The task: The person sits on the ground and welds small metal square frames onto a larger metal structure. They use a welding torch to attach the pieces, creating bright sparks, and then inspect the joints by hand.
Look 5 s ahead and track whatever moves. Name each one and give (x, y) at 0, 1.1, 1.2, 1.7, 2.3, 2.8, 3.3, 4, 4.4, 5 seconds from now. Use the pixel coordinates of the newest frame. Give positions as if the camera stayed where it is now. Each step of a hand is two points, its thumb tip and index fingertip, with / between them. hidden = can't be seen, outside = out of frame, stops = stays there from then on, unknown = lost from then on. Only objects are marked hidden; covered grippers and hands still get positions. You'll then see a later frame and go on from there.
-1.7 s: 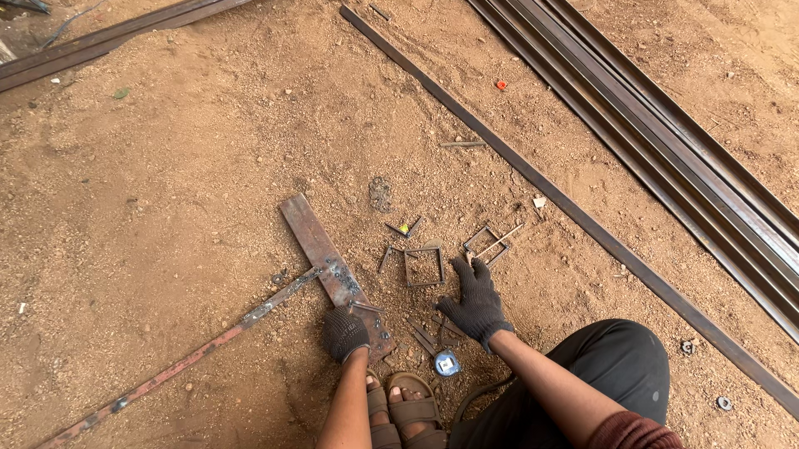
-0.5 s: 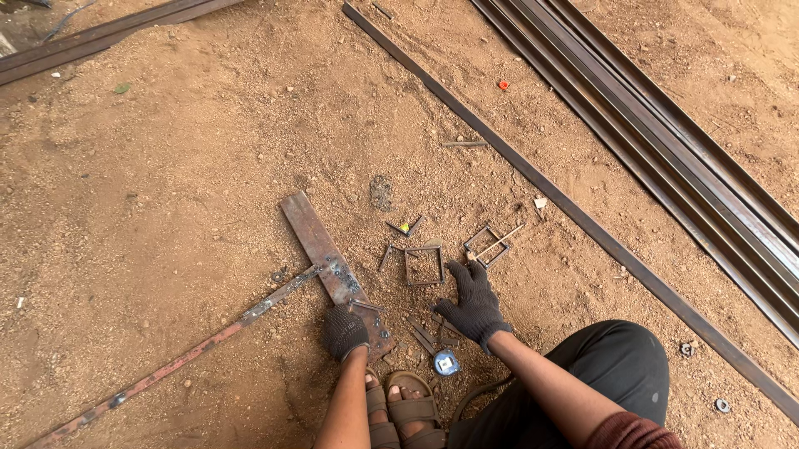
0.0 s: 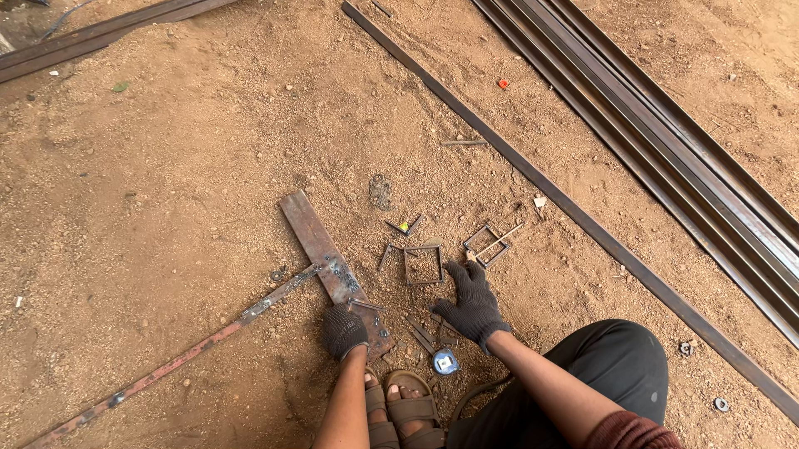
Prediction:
small L-shaped metal frame piece: hidden (357, 304) (356, 300) (358, 299) (356, 299) (359, 301) (356, 298) (345, 293) stops
right hand: (430, 307)/(449, 262) (430, 308)/(445, 264) (429, 309)/(444, 265) (429, 308)/(443, 267) (428, 308)/(441, 267) (431, 308)/(441, 266) (428, 305)/(438, 265) (405, 314)/(401, 294) (373, 305)/(353, 299) (376, 306)/(353, 298)

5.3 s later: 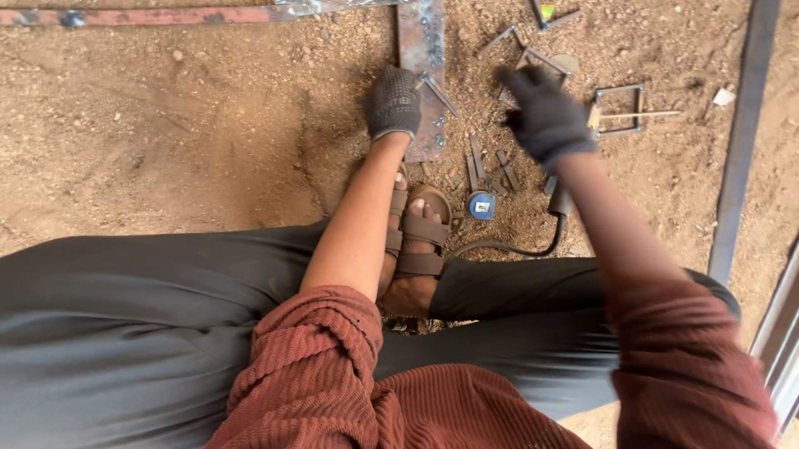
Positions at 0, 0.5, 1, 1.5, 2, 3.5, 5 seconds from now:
welding electrode holder with rod: (568, 181) (585, 164) (591, 160) (592, 123) (541, 92) (532, 114) (562, 102)
left hand: (416, 87)/(408, 92) (424, 74)/(417, 71) (426, 96)/(415, 92) (424, 92)/(412, 83) (405, 80)/(399, 78) (408, 71)/(404, 79) (408, 68)/(402, 73)
right hand: (509, 114)/(498, 73) (568, 154)/(625, 110) (568, 164)/(606, 133) (577, 149)/(635, 114) (550, 95)/(536, 78) (542, 104)/(520, 108) (556, 127)/(559, 91)

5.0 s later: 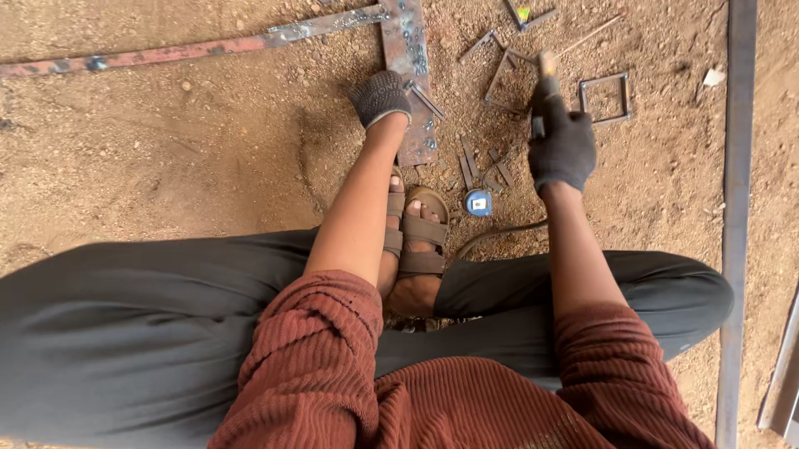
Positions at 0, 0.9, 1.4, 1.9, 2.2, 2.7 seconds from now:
welding electrode holder with rod: (549, 110) (553, 123) (553, 123) (551, 119) (550, 116) (593, 117)
right hand: (545, 134)/(544, 99) (445, 125)/(445, 119) (445, 127)/(444, 115) (494, 101)/(508, 70) (533, 133)/(574, 97) (583, 132)/(602, 89)

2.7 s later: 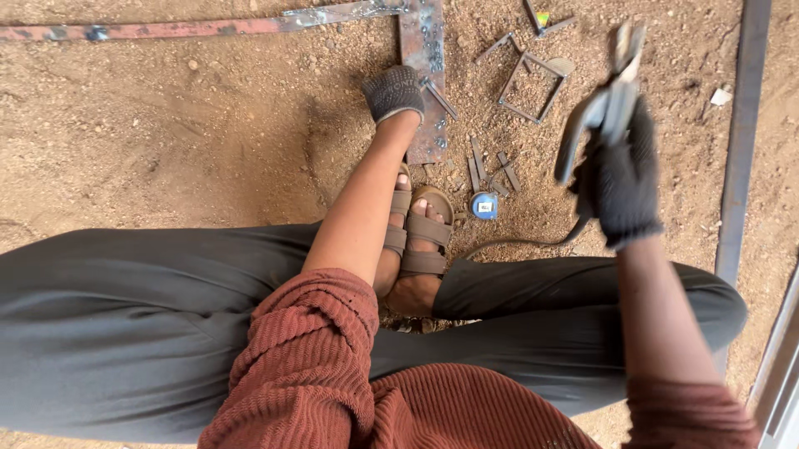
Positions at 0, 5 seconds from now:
welding electrode holder with rod: (609, 125) (495, 181)
right hand: (598, 139)/(620, 97) (487, 212)/(508, 159)

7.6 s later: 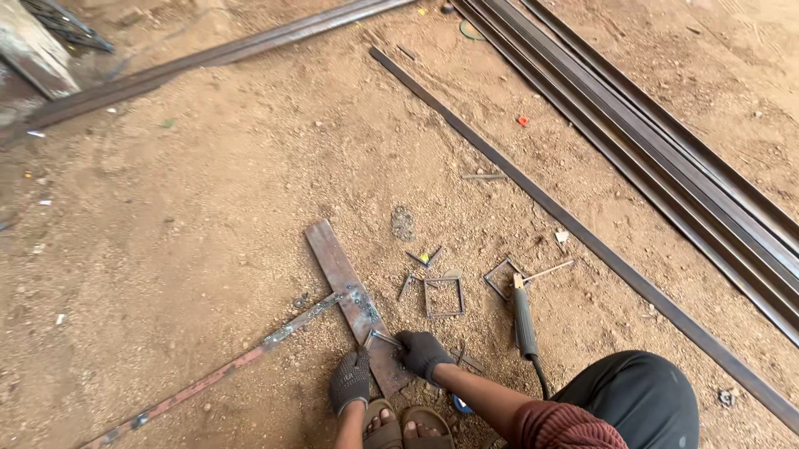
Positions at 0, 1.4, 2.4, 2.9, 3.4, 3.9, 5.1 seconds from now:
small L-shaped metal frame piece: (376, 337) (372, 352) (368, 352) (366, 354) (367, 358) (367, 366) (373, 371)
left hand: (363, 349)/(360, 363) (341, 256)/(362, 257) (314, 367)/(325, 358) (315, 379)/(318, 364) (314, 384)/(316, 368) (309, 392)/(308, 378) (309, 391)/(304, 379)
right hand: (398, 350)/(398, 342) (387, 359)/(395, 358) (392, 364)/(389, 356) (391, 363)/(391, 360) (383, 363)/(387, 357) (394, 371)/(388, 361) (395, 367)/(397, 364)

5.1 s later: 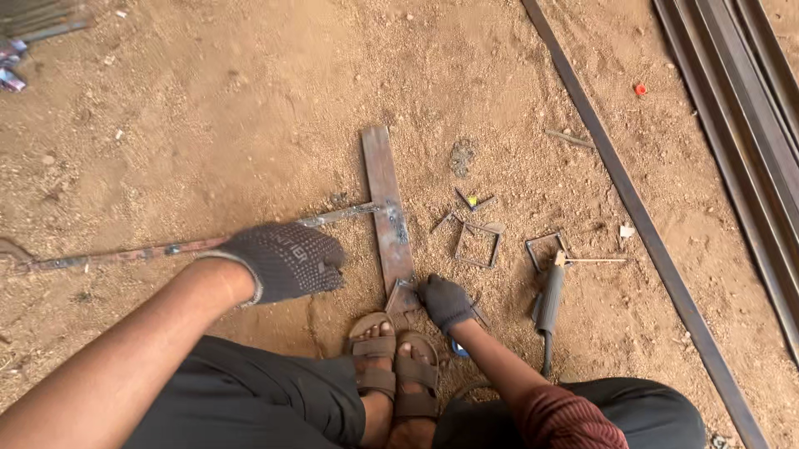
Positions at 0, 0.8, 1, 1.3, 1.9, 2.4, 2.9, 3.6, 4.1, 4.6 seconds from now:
small L-shaped metal frame piece: (399, 287) (410, 274) (435, 244) (432, 212) (434, 222) (440, 241) (449, 237) (431, 248) (435, 250) (443, 241)
left hand: (339, 276)/(337, 265) (341, 279)/(330, 269) (349, 271)/(338, 258) (419, 268)/(395, 252) (420, 258)/(405, 266) (417, 250)/(404, 241) (441, 251)/(433, 251) (423, 269)/(420, 255) (424, 265)/(423, 257) (440, 272)/(431, 257)
right hand: (421, 290)/(424, 288) (425, 271)/(423, 269) (442, 242)/(439, 234) (474, 224)/(480, 216) (469, 238)/(479, 220) (468, 244)/(478, 227) (424, 270)/(441, 240) (421, 272)/(427, 240) (429, 269)/(429, 242) (430, 260)/(435, 235)

